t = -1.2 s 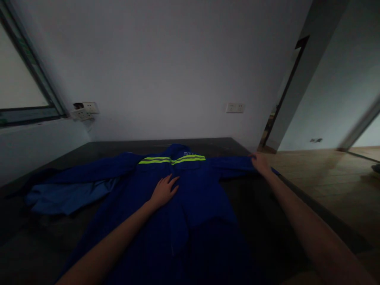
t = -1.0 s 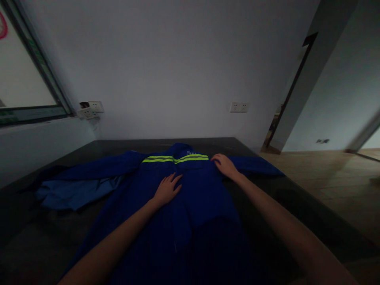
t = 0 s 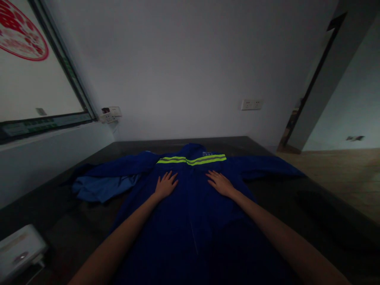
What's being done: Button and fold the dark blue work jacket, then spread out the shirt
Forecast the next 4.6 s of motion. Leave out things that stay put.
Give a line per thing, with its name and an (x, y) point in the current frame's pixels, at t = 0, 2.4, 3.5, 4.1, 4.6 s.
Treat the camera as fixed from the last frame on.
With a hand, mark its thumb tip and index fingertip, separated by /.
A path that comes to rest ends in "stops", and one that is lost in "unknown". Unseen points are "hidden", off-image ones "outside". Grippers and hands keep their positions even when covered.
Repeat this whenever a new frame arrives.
dark blue work jacket with reflective stripes: (190, 201) (199, 222) (200, 227) stops
left hand: (178, 180)/(177, 174) (195, 164)/(196, 163) unknown
right hand: (208, 181)/(206, 175) (205, 156)/(203, 162) (218, 155)/(218, 157) (216, 159)/(216, 160) (219, 158)/(220, 157)

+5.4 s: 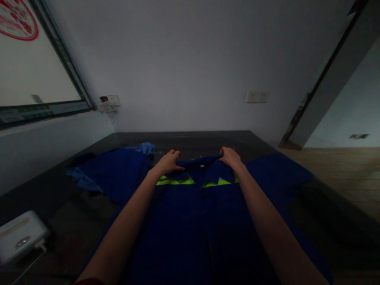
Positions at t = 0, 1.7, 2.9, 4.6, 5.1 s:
left hand: (183, 168)/(181, 159) (184, 160)/(185, 150) (192, 172)/(195, 170) (187, 157)/(184, 156) (184, 154)/(184, 153)
right hand: (219, 160)/(220, 155) (216, 154)/(212, 151) (207, 167)/(202, 166) unknown

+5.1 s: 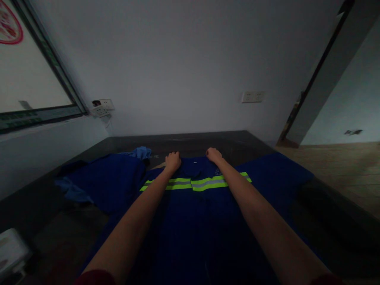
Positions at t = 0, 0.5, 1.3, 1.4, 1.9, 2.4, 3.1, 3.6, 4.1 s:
dark blue work jacket with reflective stripes: (196, 223) (197, 224) (197, 211) (197, 207) (197, 205) (195, 204) (194, 204) (194, 206) (196, 208)
left hand: (180, 157)/(180, 156) (173, 175)/(174, 167) (164, 168)/(164, 162) (165, 166)/(164, 160) (175, 163)/(178, 158) (190, 172)/(189, 170) stops
right hand: (207, 154)/(206, 153) (216, 168)/(215, 163) (223, 159)/(223, 159) (222, 157)/(222, 157) (205, 156)/(205, 156) (199, 172)/(196, 170) (194, 173)/(194, 171) (195, 168)/(195, 169) (195, 166)/(193, 166)

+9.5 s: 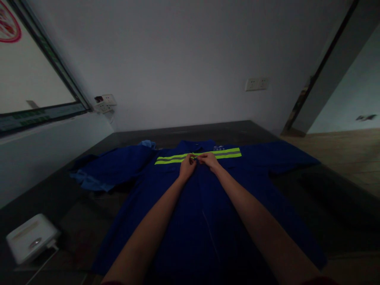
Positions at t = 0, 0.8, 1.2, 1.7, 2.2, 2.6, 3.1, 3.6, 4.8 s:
dark blue work jacket with reflective stripes: (199, 197) (198, 197) (199, 197) (199, 196) (197, 192) (196, 185) (197, 186) stops
left hand: (195, 162)/(196, 157) (192, 161)/(194, 157) (192, 161)/(194, 157) (195, 164)/(196, 158) (176, 143)/(181, 140) (184, 144)/(187, 145) (186, 138)/(185, 139) (178, 142)/(178, 137) unknown
right hand: (195, 158)/(197, 159) (198, 159)/(198, 159) (199, 160)/(197, 160) (198, 161)/(199, 158) (211, 140)/(210, 141) (208, 142)/(204, 143) (206, 135)/(206, 136) (215, 132)/(214, 132) (232, 138)/(237, 138)

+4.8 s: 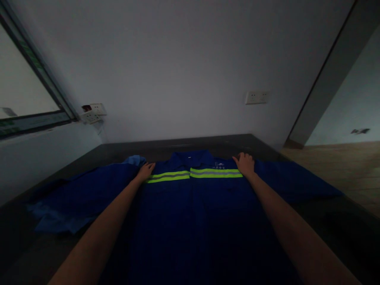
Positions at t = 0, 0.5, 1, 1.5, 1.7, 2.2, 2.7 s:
dark blue work jacket with reflective stripes: (194, 218) (194, 217) (194, 223) (195, 226) (194, 218) (194, 215) (194, 212)
right hand: (234, 157)/(238, 156) (223, 163)/(222, 161) (213, 175)/(211, 168) (200, 194)/(197, 183) (199, 186)/(196, 177) (204, 191)/(203, 180) (205, 196)/(204, 184)

